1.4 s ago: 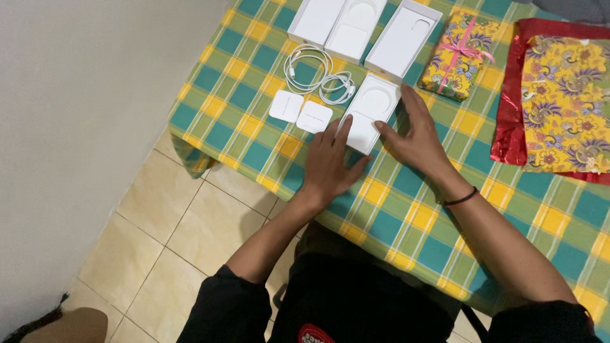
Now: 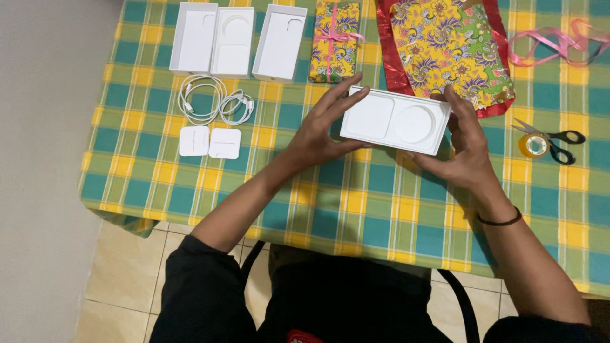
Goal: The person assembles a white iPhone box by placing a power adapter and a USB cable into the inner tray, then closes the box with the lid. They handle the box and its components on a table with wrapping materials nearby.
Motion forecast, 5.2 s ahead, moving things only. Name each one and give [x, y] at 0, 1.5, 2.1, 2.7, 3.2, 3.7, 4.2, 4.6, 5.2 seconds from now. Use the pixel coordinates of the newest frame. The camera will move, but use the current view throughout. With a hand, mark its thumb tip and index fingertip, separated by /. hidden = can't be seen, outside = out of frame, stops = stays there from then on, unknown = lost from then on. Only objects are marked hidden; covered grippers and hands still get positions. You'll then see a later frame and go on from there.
white phone box base with inner tray: [395, 121] [399, 129] [400, 129] [393, 131] [378, 146] [382, 147] [395, 153] [400, 143] [395, 134]
left hand: [369, 147]/[368, 89] [353, 136]/[357, 104] [351, 135]/[357, 109] [356, 146]/[354, 116] [360, 153]/[365, 123] [358, 147]/[364, 129] [361, 148]/[370, 122] [359, 140]/[368, 121] [354, 136]/[360, 111]
right hand: [412, 156]/[446, 86] [417, 143]/[432, 108] [419, 140]/[439, 104] [427, 136]/[438, 119] [412, 145]/[420, 118] [414, 145]/[417, 124] [395, 158]/[414, 127] [397, 155]/[426, 124] [426, 146]/[443, 128]

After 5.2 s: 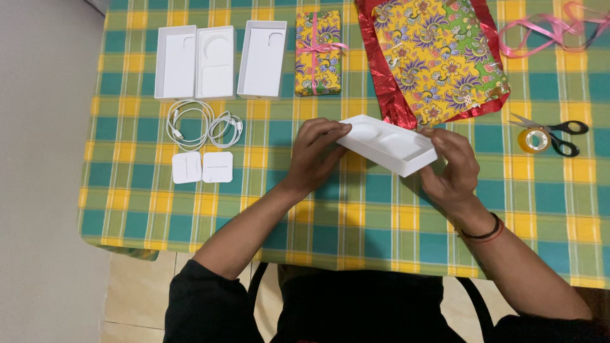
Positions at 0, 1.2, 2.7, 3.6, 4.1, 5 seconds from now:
white phone box base with inner tray: [387, 146] [387, 142] [375, 166] [377, 159] [374, 158] [375, 139]
left hand: [346, 149]/[349, 126] [339, 151]/[345, 124] [354, 164]/[361, 144] [348, 161]/[362, 167] [355, 170]/[352, 146] [352, 160]/[350, 121]
right hand: [419, 154]/[434, 137] [418, 144]/[431, 119] [400, 163]/[403, 141] [397, 167]/[410, 129] [394, 168]/[401, 144] [391, 165]/[402, 127]

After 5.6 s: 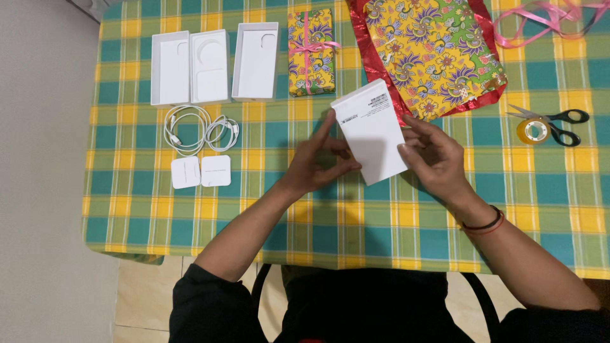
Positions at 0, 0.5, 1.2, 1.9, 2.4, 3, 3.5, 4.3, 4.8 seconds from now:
white phone box base with inner tray: [371, 131] [386, 161] [371, 129] [395, 136] [393, 131] [392, 128] [393, 127] [369, 138] [376, 140]
left hand: [354, 169]/[333, 111] [358, 192]/[340, 108] [362, 177]/[328, 129] [364, 192]/[364, 145] [365, 184]/[366, 144] [362, 182]/[365, 142] [361, 173]/[367, 132] [350, 192]/[360, 143] [356, 179]/[348, 112]
right hand: [401, 148]/[405, 116] [418, 136]/[409, 129] [396, 152]/[395, 126] [419, 131]/[420, 105] [413, 144]/[418, 107] [407, 159]/[419, 102] [399, 165]/[420, 106] [370, 201]/[366, 160] [379, 176]/[381, 143]

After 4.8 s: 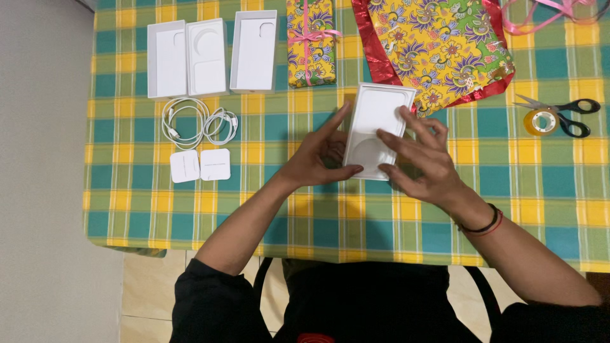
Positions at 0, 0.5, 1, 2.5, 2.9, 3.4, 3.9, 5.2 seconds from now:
white phone box base with inner tray: [377, 131] [373, 140] [365, 146] [360, 161] [359, 163] [360, 162] [355, 162] [359, 171]
left hand: [356, 172]/[349, 101] [360, 179]/[348, 98] [347, 134]/[339, 99] [342, 141]/[340, 116] [346, 137]/[339, 118] [345, 132]/[335, 122] [279, 166]/[261, 146] [214, 191]/[188, 181]
right hand: [381, 168]/[383, 135] [385, 153]/[392, 109] [376, 161]/[383, 112] [389, 138]/[387, 117] [390, 140]/[386, 120] [372, 162]/[375, 126] [341, 170]/[335, 143] [222, 176]/[211, 159]

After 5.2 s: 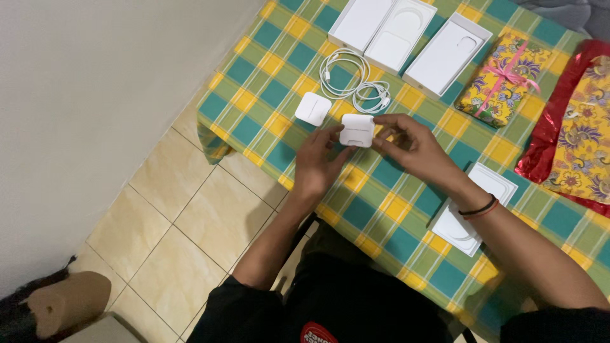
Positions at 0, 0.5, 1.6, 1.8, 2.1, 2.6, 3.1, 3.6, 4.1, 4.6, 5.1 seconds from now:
small white square paper sleeve with insert card: [356, 131] [434, 142] [502, 202] [517, 201] [510, 200] [496, 220] [501, 218] [499, 217] [505, 220] [508, 219] [503, 216]
left hand: [354, 149]/[341, 126] [424, 160]/[432, 130] [515, 196]/[530, 173] [513, 203]/[529, 176] [510, 200]/[524, 182] [505, 211]/[525, 197] [502, 231]/[532, 197] [501, 230]/[530, 199] [506, 225]/[523, 214] [503, 218]/[536, 224] [502, 206]/[520, 191]
right hand: [375, 143]/[372, 122] [471, 164]/[472, 138] [519, 225]/[537, 200] [533, 222]/[541, 212] [525, 222]/[527, 213] [531, 224]/[535, 213] [542, 224]/[545, 219] [538, 222]/[537, 215] [547, 227]/[556, 219] [562, 234]/[548, 210] [541, 227]/[546, 214]

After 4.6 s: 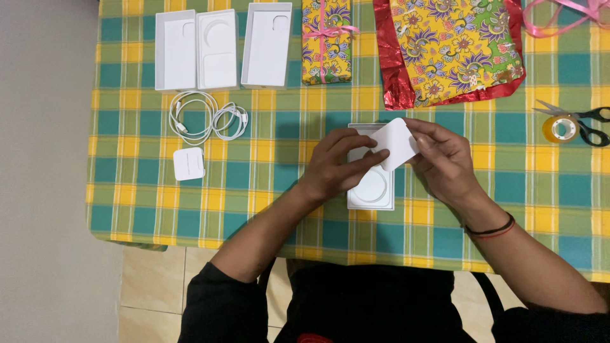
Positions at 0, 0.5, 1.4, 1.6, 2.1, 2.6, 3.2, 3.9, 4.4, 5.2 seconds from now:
small white square paper sleeve with insert card: [394, 144] [393, 140] [402, 149] [392, 145] [388, 144] [384, 138] [382, 137] stops
left hand: [372, 157]/[388, 152] [367, 145]/[374, 122] [379, 161]/[385, 130] [371, 147]/[376, 124] [376, 154]/[379, 127] [371, 150]/[372, 123] [371, 147]/[371, 119] [367, 157]/[375, 149] [372, 164]/[379, 154] [377, 171]/[383, 164]
right hand: [423, 141]/[405, 124] [409, 142]/[408, 127] [415, 138]/[416, 125] [412, 144]/[413, 131] [409, 146]/[407, 144] [424, 134]/[423, 130] [424, 132]/[424, 128] [418, 140]/[410, 126] [416, 147]/[411, 117] [403, 146]/[406, 134]

